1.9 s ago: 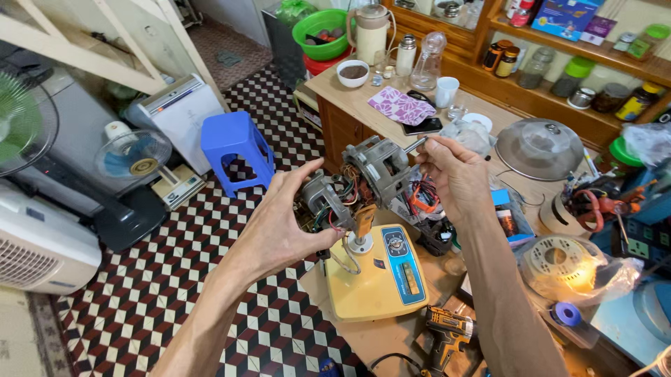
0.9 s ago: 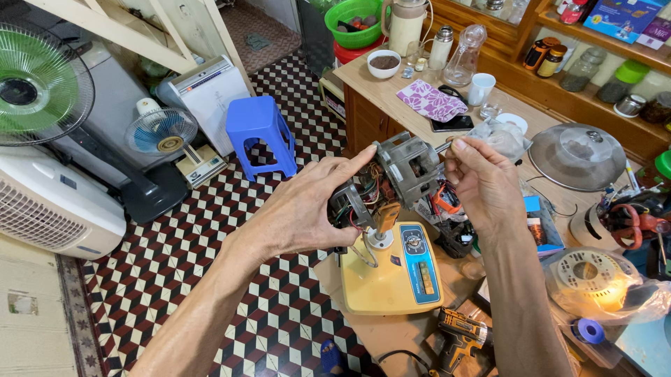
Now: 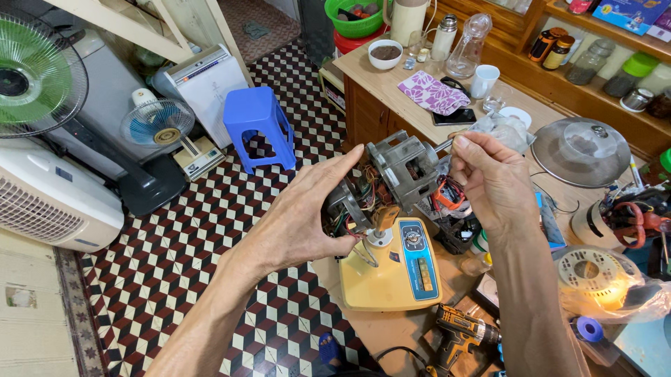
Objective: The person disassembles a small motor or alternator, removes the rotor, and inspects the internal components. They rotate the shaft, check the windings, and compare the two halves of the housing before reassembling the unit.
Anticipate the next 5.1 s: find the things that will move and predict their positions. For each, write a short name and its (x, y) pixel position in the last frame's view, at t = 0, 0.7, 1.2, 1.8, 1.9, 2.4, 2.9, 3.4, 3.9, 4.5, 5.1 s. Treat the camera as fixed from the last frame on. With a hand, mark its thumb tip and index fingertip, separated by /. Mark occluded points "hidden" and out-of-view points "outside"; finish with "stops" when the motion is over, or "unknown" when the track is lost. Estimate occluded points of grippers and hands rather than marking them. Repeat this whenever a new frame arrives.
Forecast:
grey metal fan motor: (382, 188) (369, 193) (366, 196) (374, 201) (380, 200) (399, 185) (401, 187) (401, 186) (397, 197) (383, 213) (402, 243)
left hand: (348, 247)/(355, 148) (344, 250)/(340, 166) (336, 260)/(335, 170) (299, 214)/(328, 200) (316, 215)/(333, 200) (325, 203)/(346, 177) (330, 201)/(350, 176) (328, 201)/(353, 175) (347, 216)/(359, 170) (349, 204)/(377, 201) (358, 218)/(392, 228)
right hand: (464, 143)/(462, 138) (457, 147)/(453, 144) (452, 147)/(448, 141) (458, 144)/(456, 137) (464, 140)/(461, 136) (489, 133)/(488, 133) (491, 130)/(486, 131) (492, 129)/(485, 125) (483, 140)/(477, 134) (465, 150)/(462, 146) (499, 181)/(497, 177)

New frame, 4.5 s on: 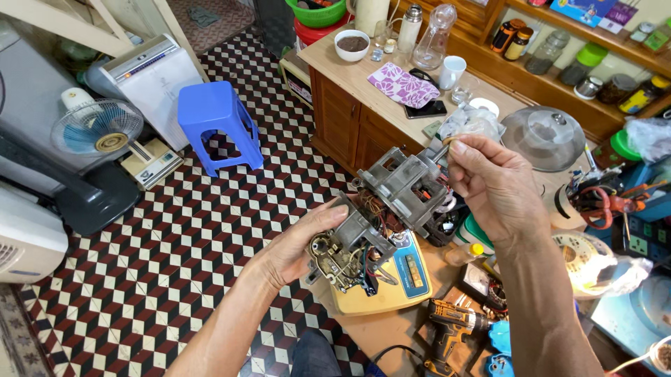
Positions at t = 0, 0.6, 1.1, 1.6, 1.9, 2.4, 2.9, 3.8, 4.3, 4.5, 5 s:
grey metal fan motor: (377, 218) (404, 251) (402, 241) (395, 244) (389, 240) (380, 248) (380, 267) (389, 274) (391, 271) stops
left hand: (342, 212)/(366, 203) (359, 231)/(388, 233) (365, 227)/(390, 229) (359, 218)/(387, 229) (367, 220)/(381, 231) (375, 227)/(388, 240) (376, 266)/(389, 278) (375, 267)/(392, 280) (372, 270)/(397, 277) stops
right hand: (460, 148)/(456, 143) (499, 180)/(495, 175) (479, 172)/(480, 165) (496, 173)/(498, 162) (459, 179)/(470, 171) (403, 170)/(406, 156) (423, 190)/(427, 178) (466, 233)/(467, 219) outside/(409, 373) outside outside

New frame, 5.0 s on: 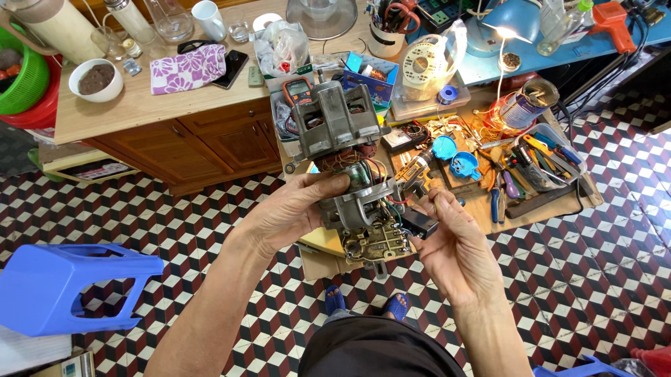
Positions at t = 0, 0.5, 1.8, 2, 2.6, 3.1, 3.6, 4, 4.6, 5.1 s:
grey metal fan motor: (350, 168) (353, 170) (363, 168) (366, 167) (368, 161) (370, 162) (374, 165) (373, 166) (372, 174) (373, 168)
left hand: (339, 181)/(350, 174) (341, 182)/(356, 174) (351, 177)/(363, 167) (355, 176)/(368, 166) (368, 164)/(384, 158) (367, 174)/(387, 173) (366, 167)/(384, 169) (363, 167)/(381, 166) (363, 185)/(378, 186) (363, 185)/(378, 183)
right hand: (447, 204)/(441, 195) (462, 197)/(460, 194) (497, 125)/(493, 124) (480, 113)/(479, 111) (298, 86)/(292, 76) (294, 78)/(294, 68) (293, 80)/(297, 70) (292, 82)/(295, 70) (291, 78)/(293, 73) (541, 19)/(536, 30)

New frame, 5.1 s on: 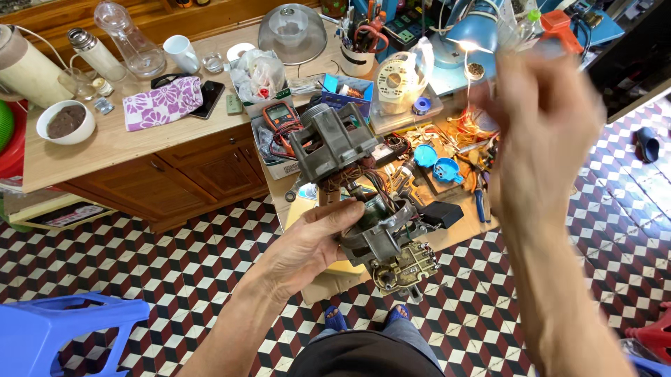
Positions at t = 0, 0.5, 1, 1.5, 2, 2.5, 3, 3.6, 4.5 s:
grey metal fan motor: (360, 192) (364, 187) (367, 186) (356, 197) (341, 206) (340, 202) (326, 203) (326, 199) (331, 199)
left hand: (352, 211)/(366, 205) (363, 205)/(375, 201) (368, 203)/(383, 198) (358, 216)/(371, 210) (340, 230)/(353, 229) (339, 225)/(352, 227) (324, 225)/(332, 224) (325, 224)/(335, 224) (331, 223)/(340, 219)
right hand: (504, 45)/(501, 54) (461, 196)/(464, 192) (495, 197)/(499, 190) (485, 198)/(469, 193) (463, 205)/(456, 201) (451, 191)/(446, 192) (421, 191)/(415, 191) (437, 199)/(419, 199) (442, 207)/(427, 207)

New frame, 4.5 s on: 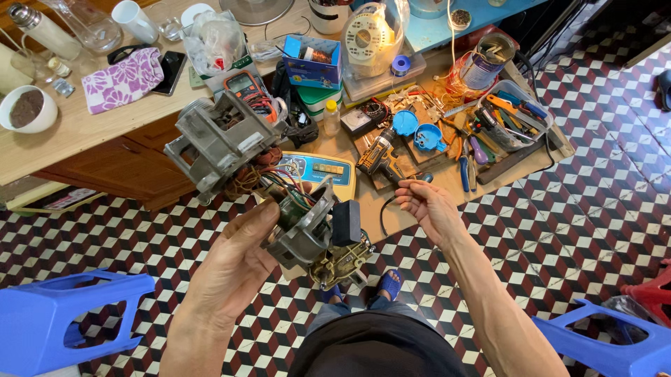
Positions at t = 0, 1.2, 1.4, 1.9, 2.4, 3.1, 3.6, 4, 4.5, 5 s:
grey metal fan motor: (268, 186) (280, 162) (275, 164) (279, 171) (284, 166) (286, 158) (285, 147) (296, 142) (305, 148) (313, 146)
left hand: (267, 214)/(283, 207) (286, 170)/(311, 165) (282, 172)/(310, 165) (286, 183)/(314, 177) (299, 179)/(323, 171) (300, 173)/(323, 162) (308, 163)/(316, 151) (306, 164)/(319, 148) (316, 174)/(327, 153) (318, 179)/(331, 152)
right hand: (413, 179)/(398, 179) (160, 85)/(165, 86) (169, 76)/(173, 75) (171, 69)/(177, 70) (160, 64)/(165, 61) (166, 54)/(167, 54) (162, 43)/(161, 41) (179, 12)/outside (215, 10)/outside (234, 50)/(225, 36)

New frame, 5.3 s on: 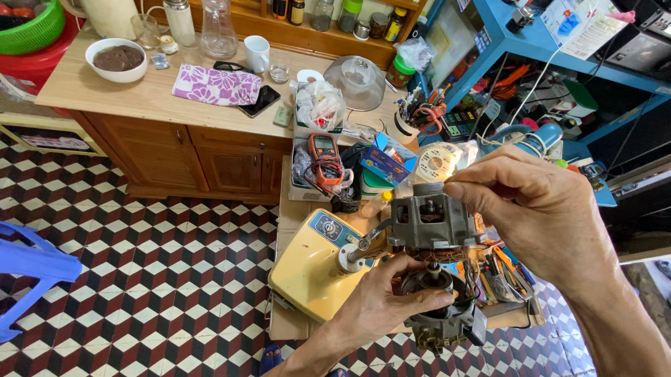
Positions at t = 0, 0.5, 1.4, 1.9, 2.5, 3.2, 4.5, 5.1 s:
grey metal fan motor: (436, 262) (440, 261) (442, 256) (440, 257) (425, 257) (398, 253) (409, 244) (445, 266)
left hand: (445, 294)/(438, 276) (453, 297)/(447, 270) (454, 294)/(446, 271) (453, 294)/(442, 272) (432, 292)/(428, 272) (413, 291)/(405, 260) (420, 276)/(409, 252) (450, 313)/(439, 283)
right hand: (458, 191)/(453, 183) (438, 183)/(435, 177) (457, 176)/(448, 174) (455, 169)/(444, 167) (538, 208)/(534, 200) (466, 294)/(462, 289) (517, 267)/(525, 260) (525, 261)/(529, 255)

